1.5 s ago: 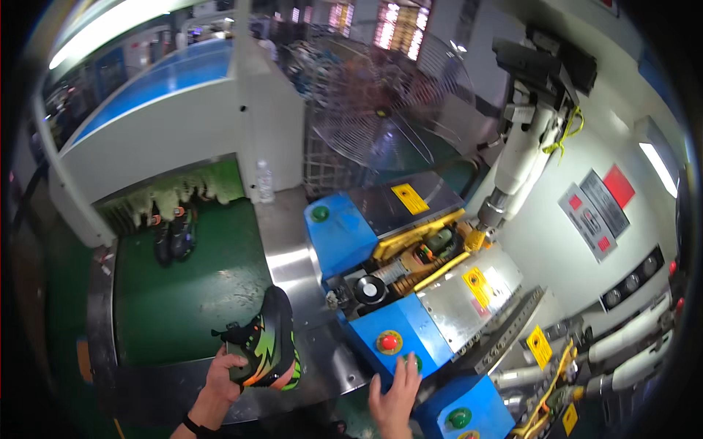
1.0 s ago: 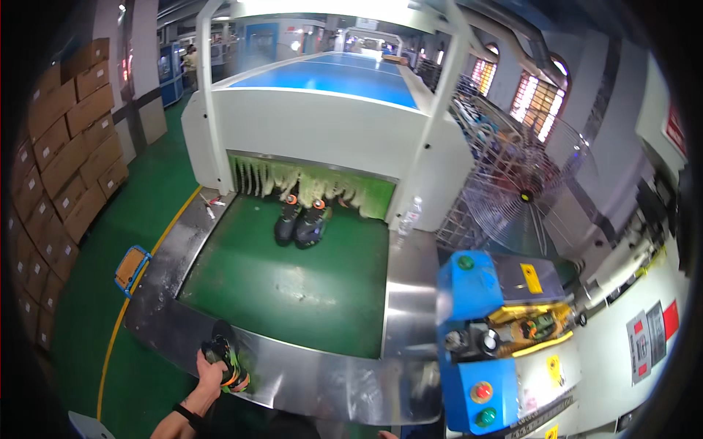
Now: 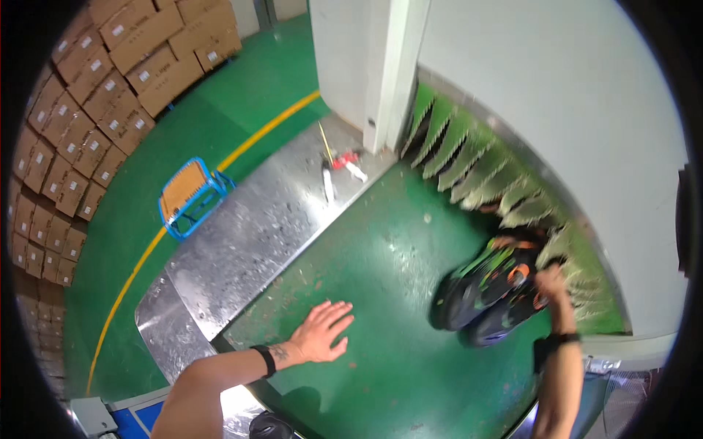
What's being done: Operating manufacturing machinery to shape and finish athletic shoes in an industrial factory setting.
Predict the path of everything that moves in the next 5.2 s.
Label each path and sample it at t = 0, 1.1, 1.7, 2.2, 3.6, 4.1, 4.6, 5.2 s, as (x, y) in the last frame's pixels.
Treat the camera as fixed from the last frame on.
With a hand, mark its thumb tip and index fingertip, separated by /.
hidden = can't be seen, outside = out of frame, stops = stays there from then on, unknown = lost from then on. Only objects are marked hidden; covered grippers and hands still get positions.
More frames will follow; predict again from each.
black, green and orange athletic shoe: (483, 283) outside outside outside hidden hidden hidden outside
black, green and orange athletic shoe: (511, 313) outside outside stops
left hand: (344, 340)/(349, 317) outside outside outside unknown
right hand: (526, 265)/(536, 270) outside outside outside unknown

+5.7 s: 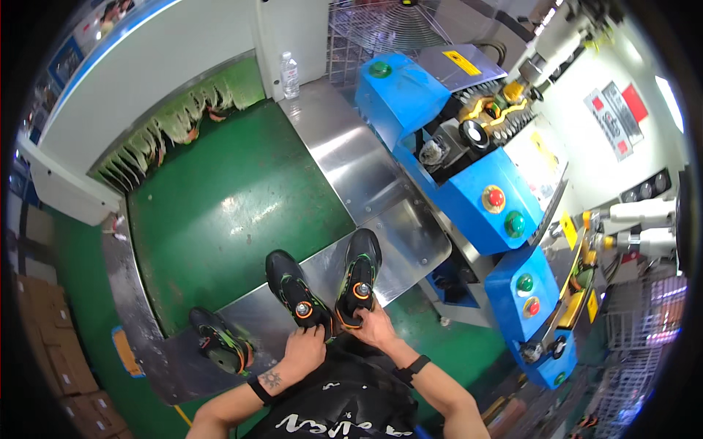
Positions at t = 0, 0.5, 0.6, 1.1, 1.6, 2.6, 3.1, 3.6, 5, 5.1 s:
black, green and orange athletic shoe: (297, 292) (349, 357) (365, 363) (432, 435) hidden outside outside hidden hidden hidden
black, green and orange athletic shoe: (358, 278) (395, 342) (400, 348) (432, 436) hidden outside hidden hidden hidden hidden
black, green and orange athletic shoe: hidden hidden hidden hidden hidden hidden hidden hidden (235, 238) (288, 262)
round white and blue tag: hidden (306, 388) (299, 406) hidden hidden outside outside hidden hidden hidden
left hand: (324, 349)/(320, 327) (317, 356)/(309, 328) (322, 374)/(320, 347) (320, 417)/(348, 370) outside outside outside (323, 346)/(337, 336) (201, 251)/(190, 242) (202, 245)/(192, 244)
right hand: (347, 327)/(356, 310) (401, 371)/(407, 346) (400, 384)/(418, 359) outside unknown

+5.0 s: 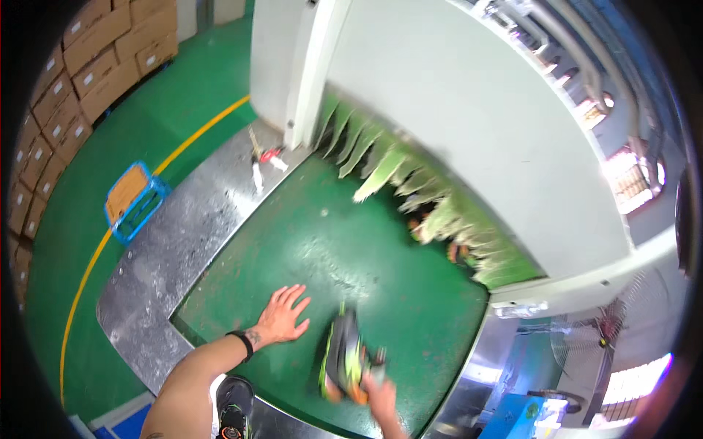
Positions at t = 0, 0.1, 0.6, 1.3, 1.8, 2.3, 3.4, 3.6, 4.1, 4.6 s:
black, green and orange athletic shoe: (345, 357) (356, 426) outside hidden hidden hidden hidden hidden hidden hidden
black, green and orange athletic shoe: hidden hidden hidden hidden hidden hidden outside outside outside (289, 438)
left hand: (306, 321)/(307, 298) (316, 326)/(307, 302) outside unknown
right hand: (362, 378)/(369, 377) outside/(370, 435) outside unknown

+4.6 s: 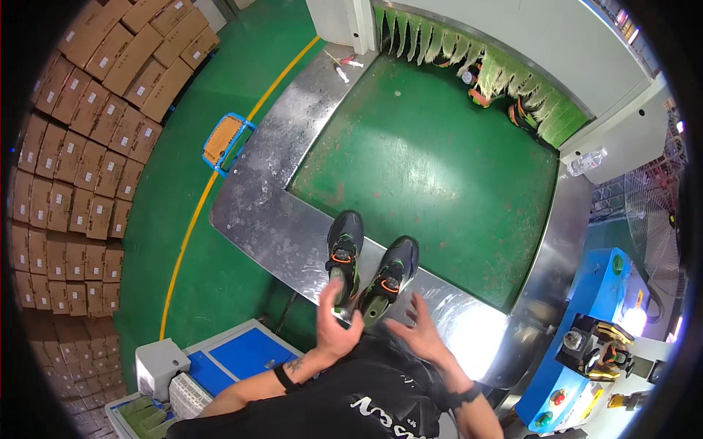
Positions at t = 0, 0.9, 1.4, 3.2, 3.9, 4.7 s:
black, green and orange athletic shoe: (344, 258) (439, 325) outside hidden hidden hidden
black, green and orange athletic shoe: (389, 280) (463, 390) outside hidden hidden hidden
black, green and orange athletic shoe: (523, 113) (523, 113) (523, 113) (523, 113) (490, 308) (521, 411)
left hand: (357, 312)/(338, 282) (409, 340)/(433, 321) outside (422, 197)/(421, 180) (460, 218)/(443, 214) (508, 415)/(524, 396)
right hand: (389, 325)/(415, 296) (440, 412)/(462, 399) outside (517, 143)/(525, 120) (506, 307)/(516, 298) (492, 438)/(511, 428)

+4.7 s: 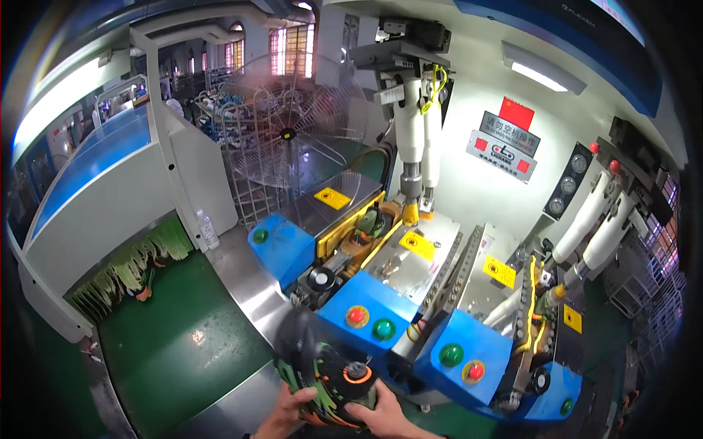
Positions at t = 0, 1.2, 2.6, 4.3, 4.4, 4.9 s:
black, green and orange athletic shoe: (370, 225) (369, 219) (265, 354) outside stops
black, green and orange athletic shoe: (321, 373) (251, 236) (370, 212) stops
black, green and orange athletic shoe: hidden hidden hidden (146, 354) (154, 361) (201, 351)
left hand: (311, 390)/(315, 365) (224, 279)/(230, 263) (251, 382)/(244, 363) (157, 389)/(146, 382) (156, 388)/(145, 381) (201, 362)/(209, 335)
right hand: (345, 405)/(352, 380) (383, 219)/(384, 223) (361, 366)/(370, 343) (146, 342)/(151, 328) (155, 352)/(161, 338) (224, 393)/(247, 369)

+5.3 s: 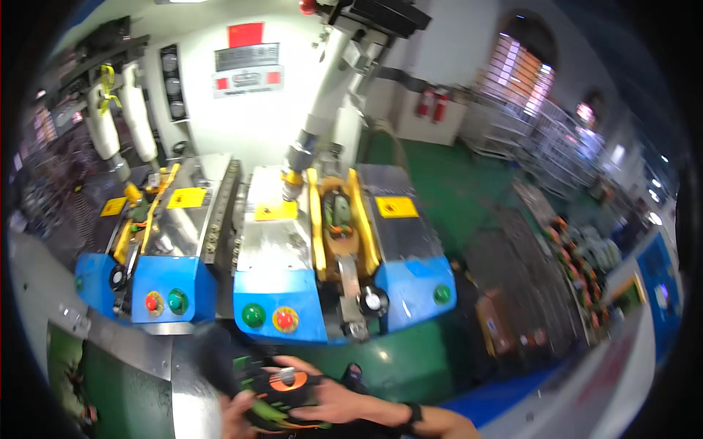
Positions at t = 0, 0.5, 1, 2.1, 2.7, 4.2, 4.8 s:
black, green and orange athletic shoe: (338, 213) (342, 212) (338, 217) (244, 408) (226, 430) (265, 433) hidden
black, green and orange athletic shoe: (255, 379) (430, 311) (429, 294) (336, 212) hidden hidden hidden
left hand: (245, 391)/(252, 369) (348, 212)/(333, 204) (334, 212)/(318, 194) (232, 425)/(220, 411) outside/(200, 429) outside/(179, 438) outside
right hand: (295, 412)/(277, 364) (465, 313)/(466, 296) (457, 314)/(456, 294) (339, 211)/(348, 193) (214, 377)/(206, 358) outside unknown

